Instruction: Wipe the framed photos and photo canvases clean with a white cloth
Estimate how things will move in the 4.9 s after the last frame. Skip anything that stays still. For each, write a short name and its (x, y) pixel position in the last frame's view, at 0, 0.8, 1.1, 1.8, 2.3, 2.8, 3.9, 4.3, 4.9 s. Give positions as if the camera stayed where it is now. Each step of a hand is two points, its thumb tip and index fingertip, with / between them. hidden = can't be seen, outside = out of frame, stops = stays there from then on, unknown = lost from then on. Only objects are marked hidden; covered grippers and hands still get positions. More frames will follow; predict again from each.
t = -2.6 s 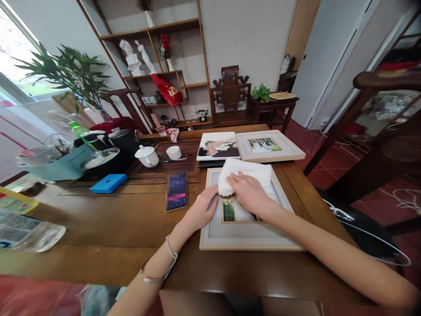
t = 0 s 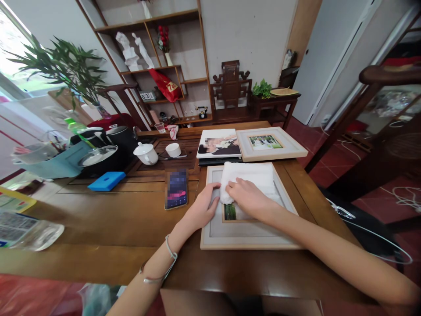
white cloth: (249, 179) (251, 180) (249, 188) (250, 182) (252, 183) (262, 205) (267, 211) (254, 202) (249, 195)
right hand: (236, 192)/(230, 193) (243, 192)/(234, 197) (241, 208)/(236, 215) (244, 194)/(235, 200) (243, 193)/(235, 196) (250, 221)/(245, 229) (254, 229)/(249, 236) (247, 214)/(240, 222) (240, 208)/(233, 214)

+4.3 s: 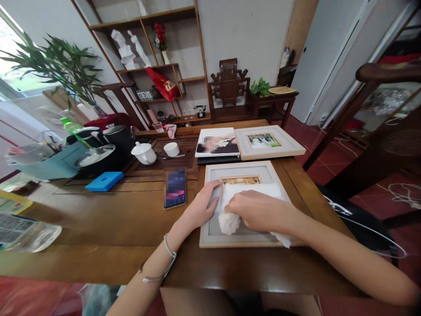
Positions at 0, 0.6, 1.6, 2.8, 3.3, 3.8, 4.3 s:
white cloth: (253, 200) (247, 193) (247, 192) (248, 200) (246, 198) (247, 188) (250, 206)
right hand: (245, 212)/(239, 220) (238, 206)/(231, 212) (240, 208)/(235, 215) (243, 214)/(231, 221) (236, 216)/(233, 227) (242, 205)/(233, 211) (244, 228)/(234, 234)

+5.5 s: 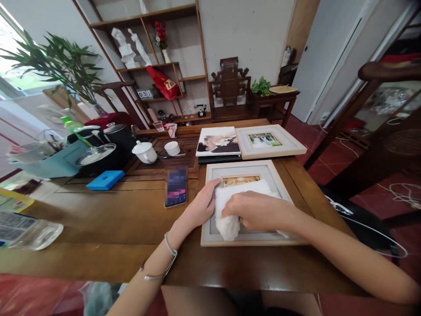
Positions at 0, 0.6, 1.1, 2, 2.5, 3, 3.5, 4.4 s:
white cloth: (246, 200) (247, 186) (242, 199) (252, 183) (257, 209) (277, 170) (276, 184) (276, 220)
right hand: (246, 216)/(233, 225) (242, 201)/(230, 205) (249, 212)/(231, 218) (249, 191)/(234, 191) (255, 220)/(240, 222) (279, 184)/(258, 175) unknown

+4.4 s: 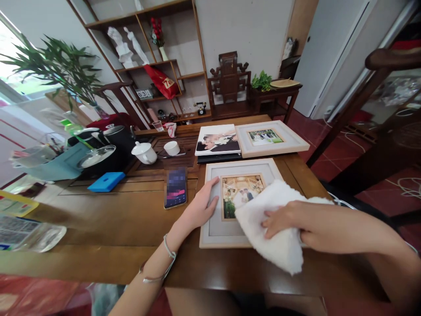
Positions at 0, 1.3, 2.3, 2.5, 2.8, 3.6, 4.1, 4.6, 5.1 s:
white cloth: (276, 221) (243, 163) (238, 168) (269, 174) (272, 179) (279, 183) (238, 182) (306, 207) (300, 217)
light wooden framed photo of couple under golden arch: (248, 199) (247, 203) (247, 202) (247, 202) (246, 201) (247, 201) (248, 201) (245, 200) (234, 199)
left hand: (217, 197)/(219, 179) (212, 195)/(219, 187) (210, 196)/(211, 195) (210, 196)/(211, 195) (209, 197)/(212, 195) (211, 194)/(217, 190) (207, 191)/(213, 180) (215, 193)/(203, 177) (203, 189)/(202, 186)
right hand: (301, 233)/(264, 241) (241, 177)/(227, 171) (240, 184)/(227, 187) (267, 186)/(250, 186) (264, 196)/(249, 191) (296, 196)/(268, 193) (235, 199)/(222, 197) (318, 230)/(282, 224) (334, 251)/(289, 240)

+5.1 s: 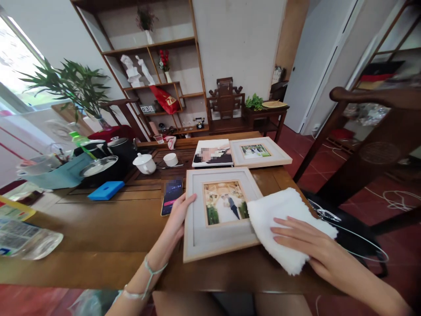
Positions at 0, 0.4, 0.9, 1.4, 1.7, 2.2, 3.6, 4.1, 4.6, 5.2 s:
white cloth: (287, 225) (287, 245) (287, 245) (287, 245) (287, 245) (287, 245) (280, 235) (278, 208) (277, 187) (266, 191)
light wooden framed photo of couple under golden arch: (225, 205) (188, 167) (255, 139) (256, 145) stops
white canvas portrait of bride and groom: (213, 153) (213, 153) (213, 153) (213, 153) (213, 153) (215, 151) (202, 147) (227, 194) (236, 203) (232, 201)
left hand: (198, 196)/(197, 194) (150, 166)/(155, 161) (232, 138)/(229, 138) (236, 143)/(232, 145) (236, 145)/(232, 147) (202, 160)/(195, 162) (180, 153)/(178, 148) (192, 175)/(199, 175) (207, 184)/(209, 185) (206, 181)/(206, 181)
right hand: (308, 250)/(270, 241) (284, 204)/(269, 185) (287, 142)/(287, 145) (282, 146)/(284, 146) (282, 150)/(283, 152) (292, 199)/(279, 185) (304, 247)/(276, 227) unknown

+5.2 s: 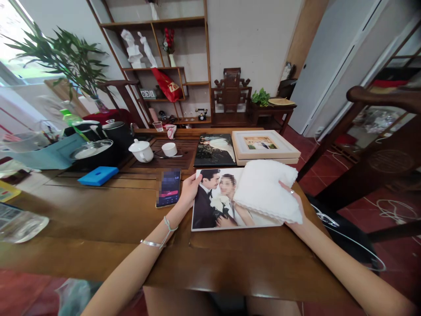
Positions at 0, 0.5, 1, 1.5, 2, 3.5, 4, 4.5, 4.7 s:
white cloth: (267, 190) (265, 189) (263, 187) (263, 183) (262, 181) (262, 177) (262, 182) (265, 181) (259, 186)
left hand: (206, 174)/(206, 174) (206, 175)/(206, 173) (207, 175)/(207, 177) (215, 184)/(210, 177) (217, 190)/(209, 175) (218, 193)/(216, 178) (213, 189)/(215, 176) stops

